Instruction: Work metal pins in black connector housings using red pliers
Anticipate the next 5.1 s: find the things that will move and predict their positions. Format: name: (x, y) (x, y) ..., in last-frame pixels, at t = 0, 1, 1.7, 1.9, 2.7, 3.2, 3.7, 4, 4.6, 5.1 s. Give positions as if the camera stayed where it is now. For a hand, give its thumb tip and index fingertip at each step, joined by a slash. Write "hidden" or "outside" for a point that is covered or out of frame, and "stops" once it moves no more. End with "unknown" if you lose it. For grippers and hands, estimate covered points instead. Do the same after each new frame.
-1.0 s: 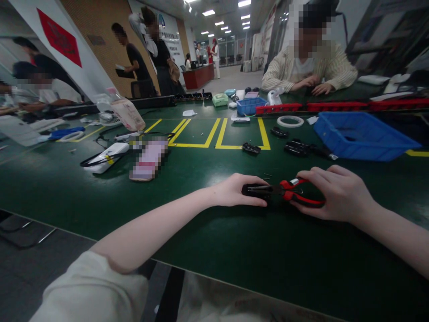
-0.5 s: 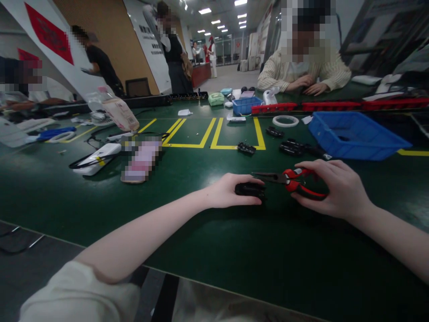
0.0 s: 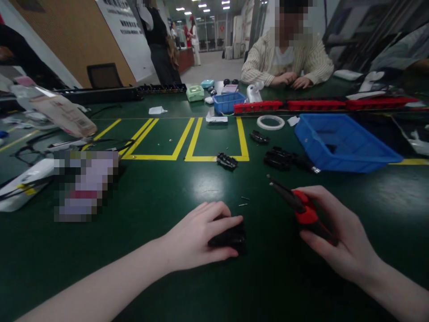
red-handled needle-nose pliers: (303, 207) (269, 233) (357, 216) (368, 217) (304, 224) (297, 253) (295, 250) (291, 250) (301, 220) (307, 208)
black connector housing: (228, 238) (228, 231) (217, 225) (219, 231) (233, 248) (242, 272) (242, 275) (245, 278) (255, 240) (256, 236)
left hand: (235, 254)/(244, 221) (226, 241)/(233, 198) (199, 209)/(230, 198) (201, 232)/(237, 223) (239, 260)/(249, 251) (262, 303)/(256, 273) (262, 309)/(257, 275) (266, 312)/(257, 278) (276, 264)/(268, 239) (263, 257)/(267, 234)
right hand: (300, 221)/(293, 196) (273, 267)/(258, 220) (335, 235)/(320, 196) (339, 227)/(346, 194) (306, 221)/(294, 210) (288, 278)/(284, 225) (292, 256)/(292, 230) (287, 257)/(291, 235) (296, 220)/(299, 217) (299, 194)/(314, 197)

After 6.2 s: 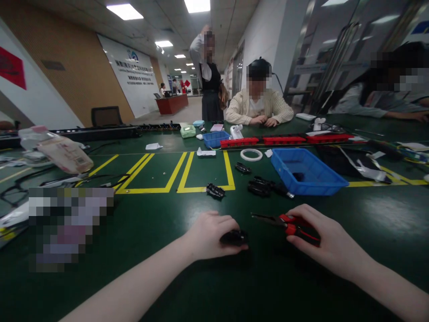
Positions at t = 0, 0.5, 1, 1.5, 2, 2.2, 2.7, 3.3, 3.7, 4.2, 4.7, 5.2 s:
red-handled needle-nose pliers: (288, 225) (280, 240) (279, 245) (280, 246) (282, 247) (283, 244) (284, 240) (284, 247) (283, 252) (283, 248) stops
black connector housing: (233, 238) (234, 243) (234, 249) (235, 247) (233, 245) (232, 237) (235, 231) (240, 242) (239, 251) (240, 249) stops
left hand: (244, 249)/(236, 234) (245, 256)/(235, 241) (244, 261)/(237, 244) (246, 263)/(239, 243) (249, 269)/(243, 233) (247, 258)/(243, 218) (247, 250)/(243, 211) (256, 274)/(254, 214) (256, 287)/(257, 232) (259, 281)/(258, 230) (263, 281)/(258, 230) (262, 276)/(256, 231)
right hand: (286, 234)/(285, 219) (282, 252)/(278, 229) (282, 258)/(276, 233) (281, 260)/(277, 240) (289, 258)/(278, 238) (288, 254)/(279, 237) (288, 250)/(280, 233) (289, 257)/(279, 240) (289, 259)/(280, 241) (289, 255)/(280, 239) (286, 258)/(278, 244) (288, 256)/(280, 240)

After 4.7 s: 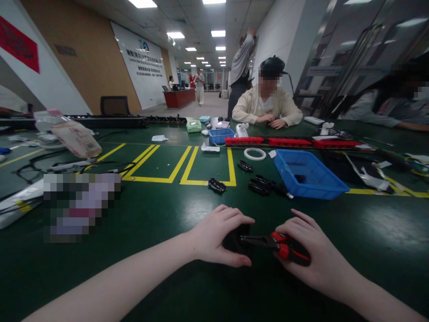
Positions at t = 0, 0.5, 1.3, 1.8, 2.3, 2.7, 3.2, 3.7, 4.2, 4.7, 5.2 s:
black connector housing: (237, 240) (236, 238) (235, 237) (236, 234) (235, 235) (236, 236) (235, 235) (235, 230) stops
left hand: (256, 269)/(255, 225) (256, 265)/(254, 226) (256, 265)/(252, 224) (252, 264)/(253, 214) (256, 265)/(252, 219) (255, 268)/(251, 218) (252, 266)/(251, 221) (250, 260)/(249, 204) (250, 262)/(249, 218) (251, 255)/(250, 210) (251, 255)/(250, 212)
right hand: (280, 254)/(274, 240) (282, 252)/(276, 237) (287, 252)/(273, 231) (285, 255)/(273, 239) (286, 256)/(272, 241) (286, 256)/(273, 239) (285, 256)/(272, 239) (286, 257)/(273, 241) (285, 253)/(274, 234) (282, 253)/(273, 237) (282, 253)/(273, 237)

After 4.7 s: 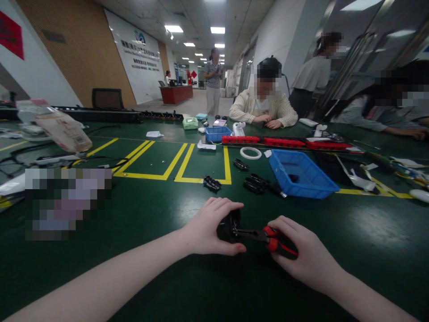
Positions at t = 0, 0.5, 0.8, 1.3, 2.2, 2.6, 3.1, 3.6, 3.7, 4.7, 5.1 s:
black connector housing: (229, 226) (229, 227) (230, 230) (229, 231) (229, 232) (229, 234) (230, 230) (229, 234) stops
left hand: (244, 252)/(244, 208) (244, 252)/(244, 210) (246, 257)/(245, 213) (246, 257)/(244, 215) (248, 260)/(244, 221) (250, 262)/(245, 222) (246, 260)/(245, 210) (249, 263)/(246, 218) (249, 265)/(246, 219) (244, 261)/(247, 214) (246, 267)/(247, 218)
right hand: (274, 250)/(266, 234) (274, 250)/(265, 235) (275, 249)/(265, 232) (275, 248)/(265, 233) (276, 249)/(266, 232) (278, 249)/(268, 230) (274, 249)/(265, 235) (278, 247)/(269, 229) (279, 247)/(269, 229) (284, 246)/(268, 230) (286, 248)/(267, 232)

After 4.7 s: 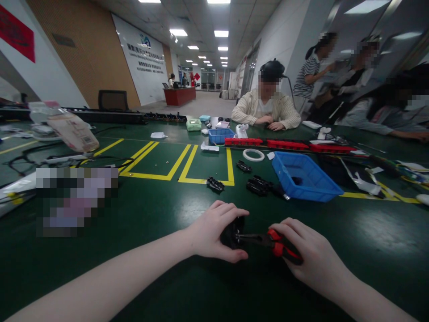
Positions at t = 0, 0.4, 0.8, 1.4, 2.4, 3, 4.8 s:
left hand: (247, 262)/(250, 216) (249, 267)/(251, 219) (250, 271)/(250, 223) (252, 266)/(250, 225) (252, 266)/(250, 221) (247, 261)/(249, 220) (248, 262)/(250, 220)
right hand: (287, 248)/(271, 231) (290, 251)/(270, 233) (282, 250)/(269, 233) (280, 248)/(270, 230) (277, 250)/(266, 230) (297, 263)/(286, 245) unknown

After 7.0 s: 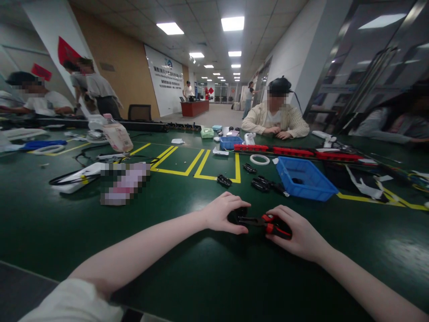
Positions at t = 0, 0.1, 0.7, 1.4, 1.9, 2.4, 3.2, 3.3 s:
left hand: (248, 234)/(251, 207) (248, 234)/(252, 207) (248, 235)/(255, 209) (248, 230)/(255, 209) (246, 222)/(254, 214) (242, 214)/(253, 215) (247, 224)/(253, 193) (247, 224)/(253, 193)

